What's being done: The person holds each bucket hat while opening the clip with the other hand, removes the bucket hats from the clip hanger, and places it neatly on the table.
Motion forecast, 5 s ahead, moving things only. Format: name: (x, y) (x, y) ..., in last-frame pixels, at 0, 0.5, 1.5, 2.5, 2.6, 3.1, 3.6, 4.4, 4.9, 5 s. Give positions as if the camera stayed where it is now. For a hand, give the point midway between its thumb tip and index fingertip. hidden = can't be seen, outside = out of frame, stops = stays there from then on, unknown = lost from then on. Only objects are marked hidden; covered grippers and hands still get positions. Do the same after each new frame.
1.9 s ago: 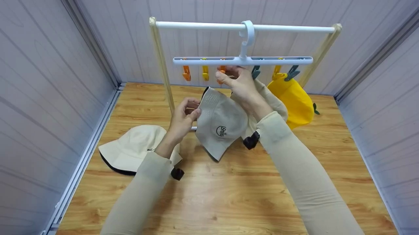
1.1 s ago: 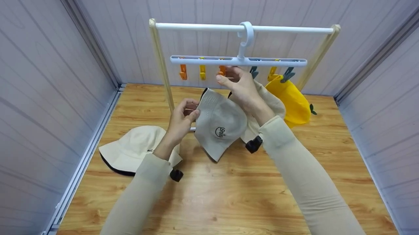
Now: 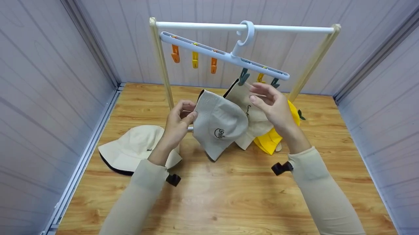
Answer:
gray bucket hat with smile logo: (219, 125) (217, 125) (217, 125) (216, 126) (216, 126) (209, 128) (203, 131) (198, 139) stops
left hand: (195, 109) (192, 111) (189, 114) (186, 114) (184, 115) (175, 120) (167, 127) (163, 140) (163, 147) (163, 148)
right hand: (250, 90) (258, 107) (245, 131) (237, 138) (237, 137) (237, 135) (234, 134) (228, 134) (225, 131) (225, 131)

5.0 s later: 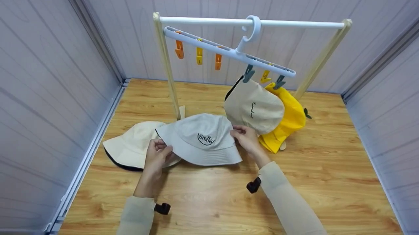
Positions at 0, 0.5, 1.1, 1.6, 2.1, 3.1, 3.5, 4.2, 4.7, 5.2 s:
gray bucket hat with smile logo: (202, 139) (203, 141) (203, 143) (203, 145) (203, 145) (204, 146) (204, 147) (211, 147) stops
left hand: (167, 144) (169, 147) (170, 151) (170, 151) (170, 153) (168, 152) (166, 149) (169, 134) (177, 120) (192, 110)
right hand: (229, 128) (229, 127) (226, 127) (227, 129) (227, 131) (228, 132) (231, 128) (245, 113) (255, 104) (263, 98)

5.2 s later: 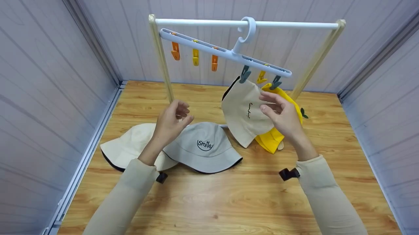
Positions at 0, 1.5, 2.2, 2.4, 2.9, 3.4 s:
left hand: (189, 111) (226, 91) (228, 91) (228, 91) stops
right hand: (259, 99) (267, 98) (263, 97) (259, 94) (252, 83) (250, 78)

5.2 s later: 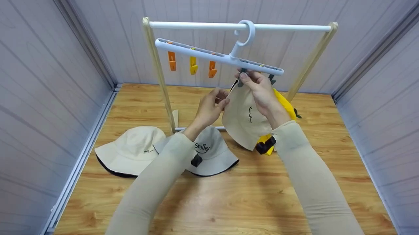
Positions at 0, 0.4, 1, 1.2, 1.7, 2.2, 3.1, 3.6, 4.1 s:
left hand: (226, 97) (227, 97) (226, 98) (226, 99) (224, 102) (223, 105) (219, 110) stops

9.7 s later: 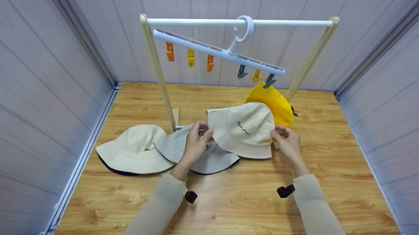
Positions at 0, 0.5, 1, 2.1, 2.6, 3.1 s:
beige bucket hat with script lettering: (243, 130) (242, 132) (242, 136) (244, 148) (247, 149) (249, 147)
left hand: (209, 127) (208, 132) (208, 137) (211, 154) (214, 156) (216, 157)
right hand: (270, 128) (270, 125) (268, 126) (266, 135) (266, 134) (269, 130)

